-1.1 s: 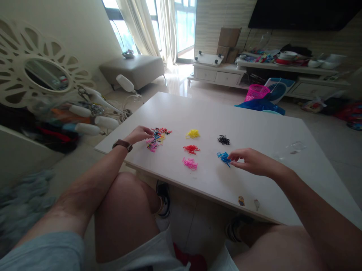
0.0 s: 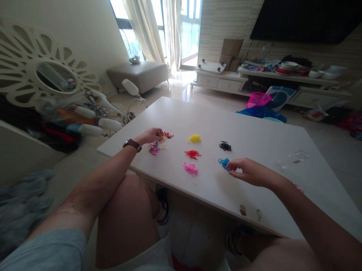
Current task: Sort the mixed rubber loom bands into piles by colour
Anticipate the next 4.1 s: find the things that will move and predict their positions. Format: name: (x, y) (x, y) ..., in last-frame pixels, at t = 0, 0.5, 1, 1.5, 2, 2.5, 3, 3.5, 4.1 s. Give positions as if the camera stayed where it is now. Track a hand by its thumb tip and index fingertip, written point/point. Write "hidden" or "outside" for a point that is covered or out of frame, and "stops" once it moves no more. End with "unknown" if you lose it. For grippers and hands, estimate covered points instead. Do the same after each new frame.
yellow loom band: (164, 139) (164, 139) (164, 139) hidden hidden hidden hidden hidden (189, 140)
left hand: (164, 140)/(163, 138) (165, 142)/(165, 139) (164, 140)/(163, 138) (163, 141)/(164, 141) (163, 141)/(164, 141) (167, 139)/(164, 140) (183, 147)/(183, 147) (195, 152)/(196, 149) (192, 138)/(189, 136)

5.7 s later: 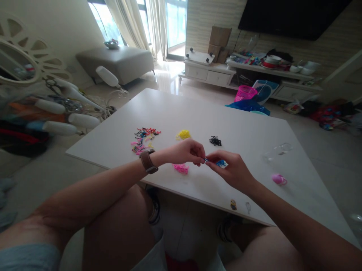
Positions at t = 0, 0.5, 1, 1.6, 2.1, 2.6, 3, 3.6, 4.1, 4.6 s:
blue loom band: (206, 160) (209, 158) (221, 155) hidden hidden hidden hidden hidden hidden hidden
black loom band: hidden hidden hidden hidden hidden hidden hidden hidden (202, 164) (221, 144)
left hand: (207, 165)/(204, 161) (209, 160)/(207, 157) (201, 151)/(199, 147) (155, 129)/(153, 128) (137, 150)/(137, 146) (140, 144)/(139, 142) (145, 142)/(140, 139) (173, 151)/(173, 145) (205, 176)/(208, 164) (206, 167)/(205, 165)
right hand: (207, 163)/(206, 160) (212, 160)/(210, 157) (223, 156)/(221, 157) (225, 158)/(222, 156) (222, 160)/(221, 159) (221, 160)/(220, 160) (221, 161)/(220, 160) (215, 161)/(215, 162) (205, 168)/(202, 170) (221, 144)/(222, 144)

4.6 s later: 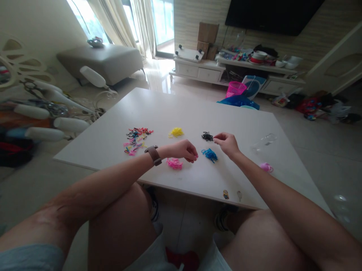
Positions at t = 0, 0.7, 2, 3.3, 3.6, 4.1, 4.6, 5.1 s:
pink loom band: hidden (200, 150) (198, 149) hidden hidden hidden hidden (174, 159)
left hand: (199, 162)/(198, 159) (201, 154)/(201, 151) (197, 156)/(199, 151) (170, 163)/(170, 164) (178, 153)/(175, 154) (175, 149)/(177, 146) (171, 144)/(173, 142) (173, 161)/(177, 157)
right hand: (212, 139)/(213, 139) (203, 147)/(203, 149) (199, 149)/(199, 149) (203, 151)/(200, 149) (198, 155)/(195, 151) (197, 155)/(195, 153) (189, 163)/(184, 159) (189, 166)/(183, 162)

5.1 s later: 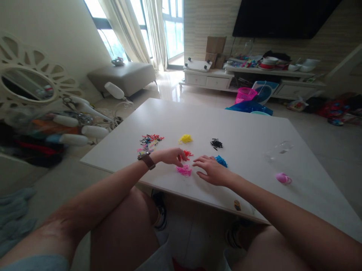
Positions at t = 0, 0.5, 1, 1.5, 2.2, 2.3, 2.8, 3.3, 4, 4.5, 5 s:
black loom band: hidden hidden hidden hidden hidden hidden (212, 161) (210, 169) (216, 165) (224, 149) hidden
black loom band: hidden hidden hidden hidden hidden hidden hidden hidden hidden (206, 157) (206, 149)
left hand: (183, 167)/(186, 164) (180, 163)/(183, 163) (142, 141)/(142, 141) (150, 143)/(150, 141) (154, 138)/(153, 139) (155, 136)/(154, 138) (212, 162)/(206, 162) (210, 172)/(210, 168) (211, 163)/(212, 159) (206, 157)/(209, 153) (204, 153)/(203, 147)
right hand: (198, 173)/(192, 169) (202, 170)/(198, 168) (220, 157)/(216, 154) (222, 159)/(219, 155) (224, 166)/(219, 164) (223, 166)/(219, 164) (218, 166)/(215, 162) (210, 171)/(210, 169) (219, 163)/(219, 165) (224, 149)/(223, 151) (208, 147)/(208, 147)

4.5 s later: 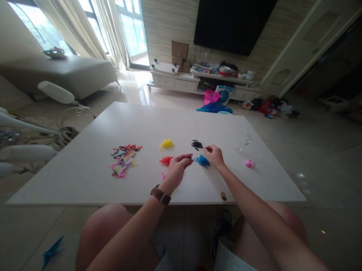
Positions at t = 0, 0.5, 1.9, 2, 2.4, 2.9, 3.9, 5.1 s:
black loom band: (191, 159) (190, 151) (199, 149) (200, 144) hidden hidden hidden hidden
left hand: (191, 159)/(193, 155) (189, 156)/(187, 150) (186, 153)/(186, 152) (185, 152)/(184, 150) (184, 150)/(184, 147) (186, 155)/(182, 153) (163, 163)/(166, 162) (145, 156)/(144, 155)
right hand: (204, 148)/(204, 150) (192, 149)/(191, 149) (200, 150)/(200, 150) (201, 146)/(201, 146) (200, 138)/(199, 140) (184, 157)/(184, 155) (215, 175)/(214, 173) (215, 176)/(214, 175)

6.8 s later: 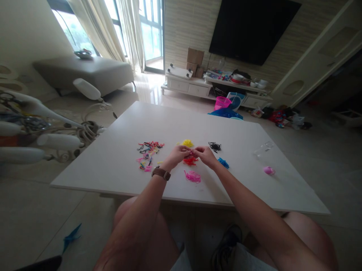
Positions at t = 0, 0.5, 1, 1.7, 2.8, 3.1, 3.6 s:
black loom band: (192, 151) (195, 155) (223, 152) hidden hidden hidden hidden
left hand: (193, 152)/(192, 152) (197, 156)/(195, 155) (195, 169)/(196, 166) (169, 142)/(168, 145) (159, 163)/(159, 161) (151, 165)/(152, 164) (151, 165)/(151, 161)
right hand: (191, 151)/(191, 154) (194, 156)/(192, 155) (222, 154)/(221, 154) (229, 165)/(229, 162) (226, 167)/(227, 162) stops

